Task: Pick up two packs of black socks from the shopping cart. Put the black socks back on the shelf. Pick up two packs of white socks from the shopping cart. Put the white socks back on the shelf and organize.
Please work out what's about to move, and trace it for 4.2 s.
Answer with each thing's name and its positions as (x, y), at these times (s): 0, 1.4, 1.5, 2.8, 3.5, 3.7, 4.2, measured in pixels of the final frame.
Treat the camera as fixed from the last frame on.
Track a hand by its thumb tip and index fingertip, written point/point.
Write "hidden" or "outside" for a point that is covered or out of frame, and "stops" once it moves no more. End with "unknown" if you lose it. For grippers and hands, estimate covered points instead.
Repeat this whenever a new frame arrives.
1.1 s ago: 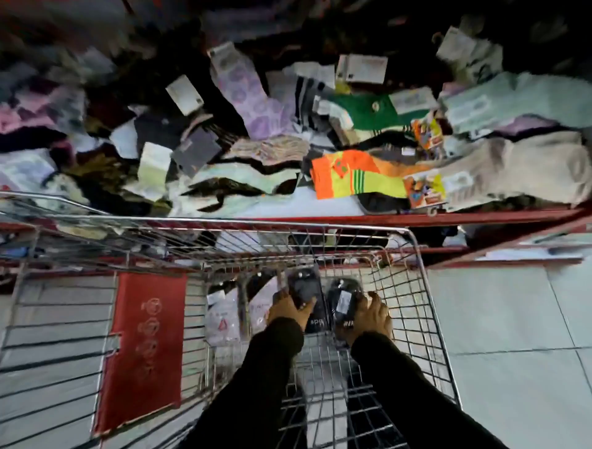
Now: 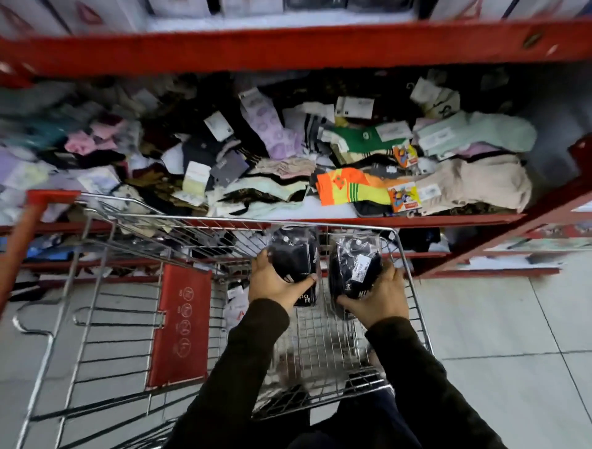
black Adidas sock pack: (293, 265) outside outside hidden hidden outside outside
black Nike sock pack: (355, 270) outside outside hidden hidden outside outside
white Reebok sock pack with price sticker: (237, 305) hidden hidden (243, 297) (233, 275) (221, 244) (80, 22)
white Reebok sock pack: hidden hidden hidden (274, 291) (288, 273) (284, 240) (256, 25)
left hand: (314, 276)/(279, 259) outside outside (258, 306)/(239, 306) (258, 288)/(229, 283) (249, 263)/(201, 245) (159, 83)/(33, 25)
right hand: (336, 297)/(392, 264) (381, 1)/outside (394, 6)/outside (260, 309)/(286, 283) (278, 303)/(309, 257) (271, 273)/(308, 222) (232, 101)/(300, 2)

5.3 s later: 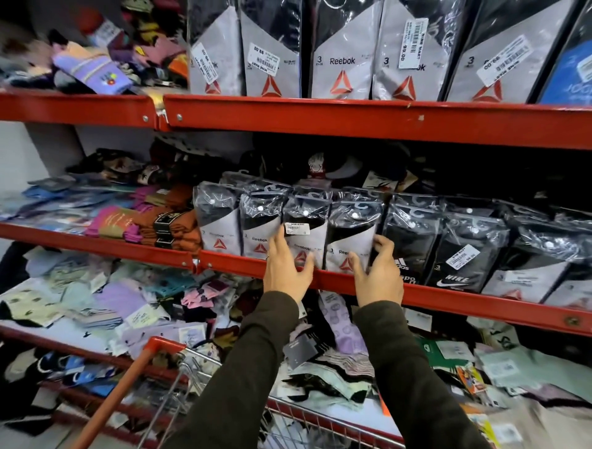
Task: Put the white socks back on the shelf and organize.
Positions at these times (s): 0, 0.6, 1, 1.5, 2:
black Nike sock pack: (465, 255) (465, 255) (465, 255) (453, 253) (449, 251)
left hand: (312, 254)/(281, 225) (308, 241)/(319, 191) (309, 243)/(319, 195) (408, 251)/(408, 183) (415, 253)/(426, 200)
right hand: (354, 252)/(375, 240) (337, 243)/(349, 191) (342, 243)/(343, 193) (435, 247)/(460, 185) (455, 260)/(460, 207)

